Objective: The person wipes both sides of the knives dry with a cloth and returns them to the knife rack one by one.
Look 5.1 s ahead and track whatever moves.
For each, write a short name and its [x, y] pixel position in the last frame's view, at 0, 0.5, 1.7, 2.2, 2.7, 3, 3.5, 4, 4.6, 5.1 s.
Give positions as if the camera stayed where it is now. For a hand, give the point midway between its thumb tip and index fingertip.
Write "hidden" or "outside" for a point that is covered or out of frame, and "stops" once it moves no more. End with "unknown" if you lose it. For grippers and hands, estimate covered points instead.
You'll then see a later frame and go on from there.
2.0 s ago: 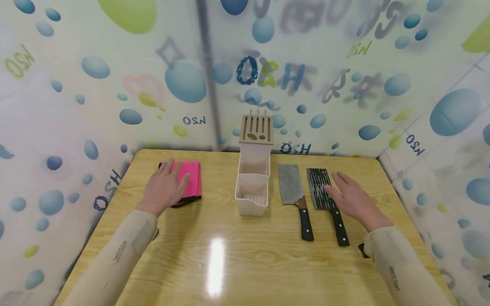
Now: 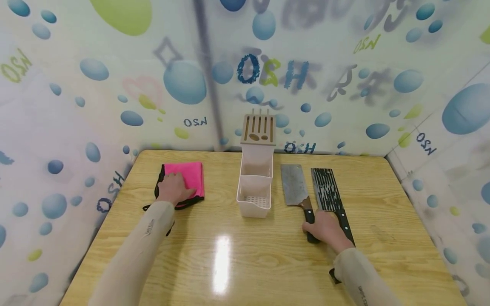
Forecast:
pink cloth with black trim: [185, 180] [186, 183] [188, 171] [196, 156] [206, 151] [210, 148] [218, 145] [219, 144] [217, 141] [218, 139]
plain steel cleaver with black handle: [298, 196] [299, 189] [307, 163] [297, 156] [271, 163] [262, 166] [255, 170] stops
left hand: [183, 186] [184, 191] [181, 173] [191, 154] [203, 146] [207, 141] [216, 142] [222, 141] [222, 138] [225, 139]
right hand: [306, 225] [312, 216] [317, 188] [305, 185] [284, 194] [276, 198] [268, 202] stops

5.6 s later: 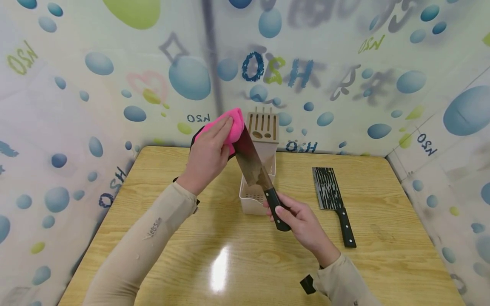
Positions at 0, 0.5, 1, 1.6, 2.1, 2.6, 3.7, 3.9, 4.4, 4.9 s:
pink cloth with black trim: [224, 130] [227, 133] [232, 138] [236, 144] [239, 147] [241, 149] [235, 148] [229, 144] [222, 135] [219, 131]
plain steel cleaver with black handle: [256, 167] [257, 166] [262, 163] [263, 160] [264, 158] [265, 157] [265, 155] [261, 156] [256, 158] [254, 160]
left hand: [225, 130] [232, 135] [239, 142] [245, 150] [249, 157] [251, 160] [242, 157] [237, 152] [227, 138] [225, 135]
right hand: [267, 200] [268, 197] [269, 193] [270, 189] [270, 187] [269, 186] [271, 186] [269, 187] [267, 191] [267, 191]

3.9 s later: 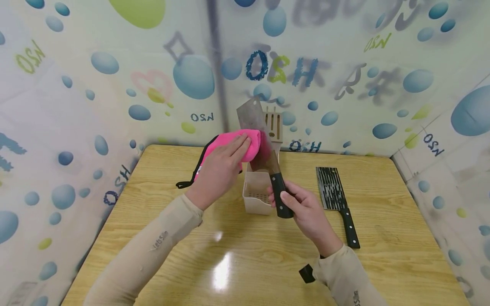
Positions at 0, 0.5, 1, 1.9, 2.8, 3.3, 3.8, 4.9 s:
pink cloth with black trim: [233, 143] [226, 134] [223, 130] [232, 146] [241, 157] [241, 150] [236, 145] [227, 133]
plain steel cleaver with black handle: [265, 156] [260, 158] [258, 159] [265, 155] [272, 149] [272, 152] [267, 155] [260, 160]
left hand: [240, 151] [231, 137] [229, 134] [240, 154] [253, 165] [252, 158] [244, 150] [233, 134]

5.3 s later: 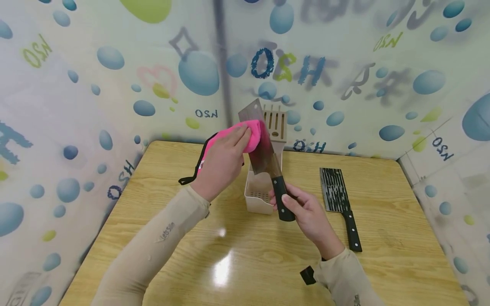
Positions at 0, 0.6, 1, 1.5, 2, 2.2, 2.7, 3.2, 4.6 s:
pink cloth with black trim: [234, 136] [242, 145] [246, 150] [243, 147] [242, 141] [246, 138] [240, 127] [237, 123] [236, 141]
plain steel cleaver with black handle: [265, 158] [272, 155] [274, 153] [272, 155] [268, 158] [267, 158] [261, 162] [260, 163] [270, 156]
left hand: [242, 141] [251, 152] [256, 158] [254, 155] [248, 145] [246, 142] [236, 129] [231, 124] [242, 145]

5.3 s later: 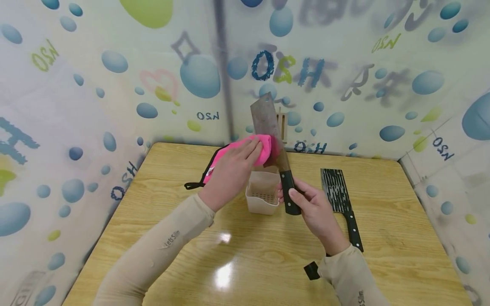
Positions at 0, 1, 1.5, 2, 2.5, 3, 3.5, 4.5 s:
pink cloth with black trim: [241, 149] [242, 146] [246, 150] [248, 155] [250, 151] [253, 155] [256, 160] [253, 152]
plain steel cleaver with black handle: [276, 151] [276, 151] [279, 149] [280, 144] [277, 147] [279, 145] [280, 143] [273, 148]
left hand: [252, 153] [251, 150] [256, 156] [259, 161] [261, 157] [266, 164] [271, 169] [266, 158]

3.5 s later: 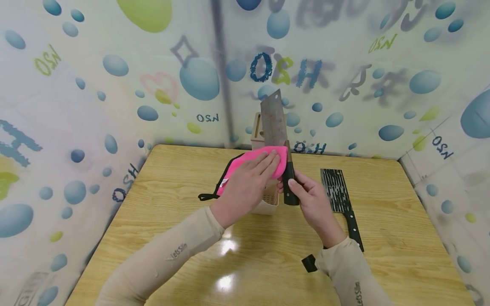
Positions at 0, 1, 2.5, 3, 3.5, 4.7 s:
pink cloth with black trim: [255, 161] [251, 152] [231, 126] [227, 119] [227, 117] [238, 136]
plain steel cleaver with black handle: [279, 143] [272, 148] [260, 156] [258, 157] [255, 159] [266, 153]
left hand: [270, 169] [265, 158] [234, 128] [225, 119] [225, 118] [247, 141]
right hand: [283, 173] [277, 179] [272, 186] [271, 189] [269, 190] [274, 182]

